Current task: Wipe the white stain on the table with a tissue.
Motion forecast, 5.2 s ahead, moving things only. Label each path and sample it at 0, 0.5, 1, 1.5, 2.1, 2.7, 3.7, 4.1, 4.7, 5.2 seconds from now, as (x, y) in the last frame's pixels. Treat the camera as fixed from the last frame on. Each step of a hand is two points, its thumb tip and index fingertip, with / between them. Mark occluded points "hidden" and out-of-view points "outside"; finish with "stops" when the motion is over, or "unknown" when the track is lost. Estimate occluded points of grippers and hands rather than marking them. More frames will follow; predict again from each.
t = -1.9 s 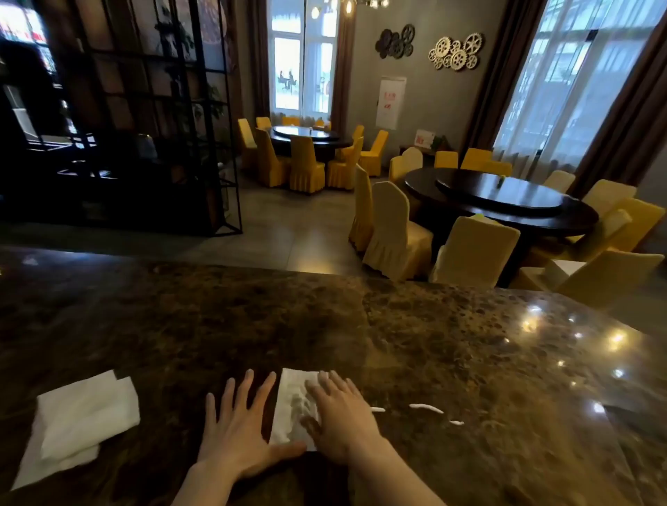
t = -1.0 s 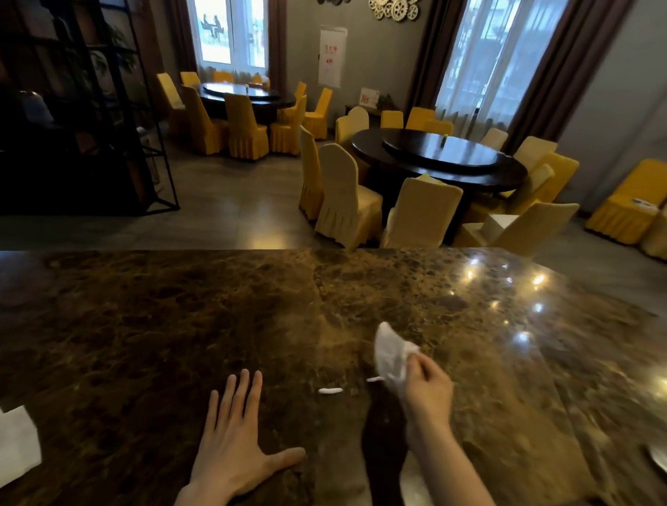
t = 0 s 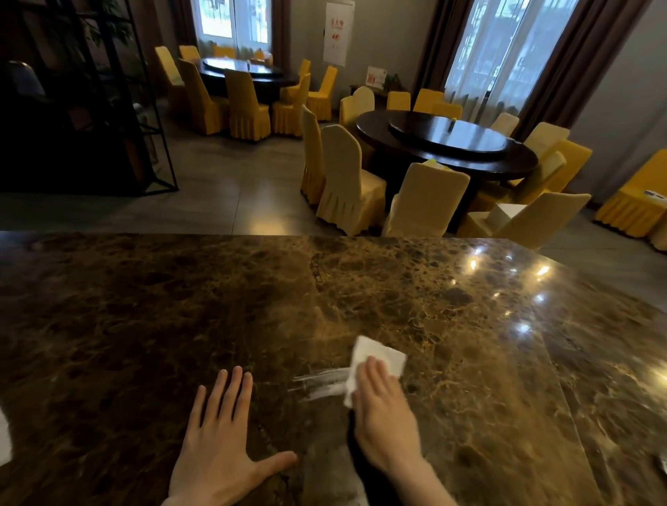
white paper tissue: (373, 367) (346, 375) (336, 389) (346, 388) (337, 403) (361, 391) (389, 380) (387, 380) (395, 369) (364, 387)
right hand: (358, 387)/(364, 358) (344, 409)/(332, 369) (349, 403)/(333, 396) (344, 418)/(328, 390) (330, 428)/(326, 420) (357, 414)/(357, 413) (374, 402)/(378, 407) (377, 404)/(380, 408) (401, 375)/(395, 370) (360, 397)/(356, 393)

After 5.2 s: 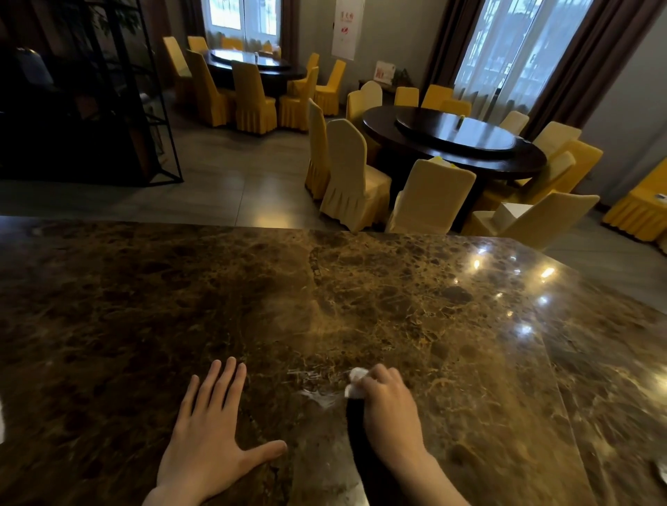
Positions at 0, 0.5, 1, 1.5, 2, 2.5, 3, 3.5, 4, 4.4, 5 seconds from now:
white paper tissue: (357, 382) (359, 392) (313, 391) (353, 375) (358, 372) (365, 362) (335, 354) (330, 366) (340, 371) (262, 391) (316, 400)
right hand: (353, 392)/(349, 388) (358, 419)/(356, 421) (305, 432)/(296, 417) (350, 401)/(341, 395) (361, 387)/(355, 383) (368, 376)/(362, 376) (337, 358)/(334, 343) (337, 382)/(328, 383) (351, 379)/(338, 366) (264, 408)/(251, 396) (323, 415)/(310, 413)

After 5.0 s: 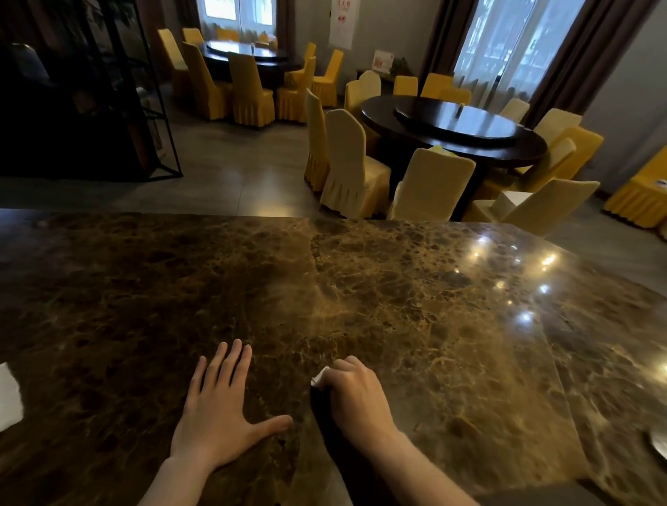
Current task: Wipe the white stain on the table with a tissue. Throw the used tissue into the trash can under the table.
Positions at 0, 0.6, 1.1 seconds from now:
white paper tissue: (320, 378) (425, 387) outside
left hand: (289, 413)/(242, 339) (292, 422)/(242, 353) (289, 451)/(235, 382)
right hand: (327, 392)/(315, 390) (429, 390)/(427, 386) outside

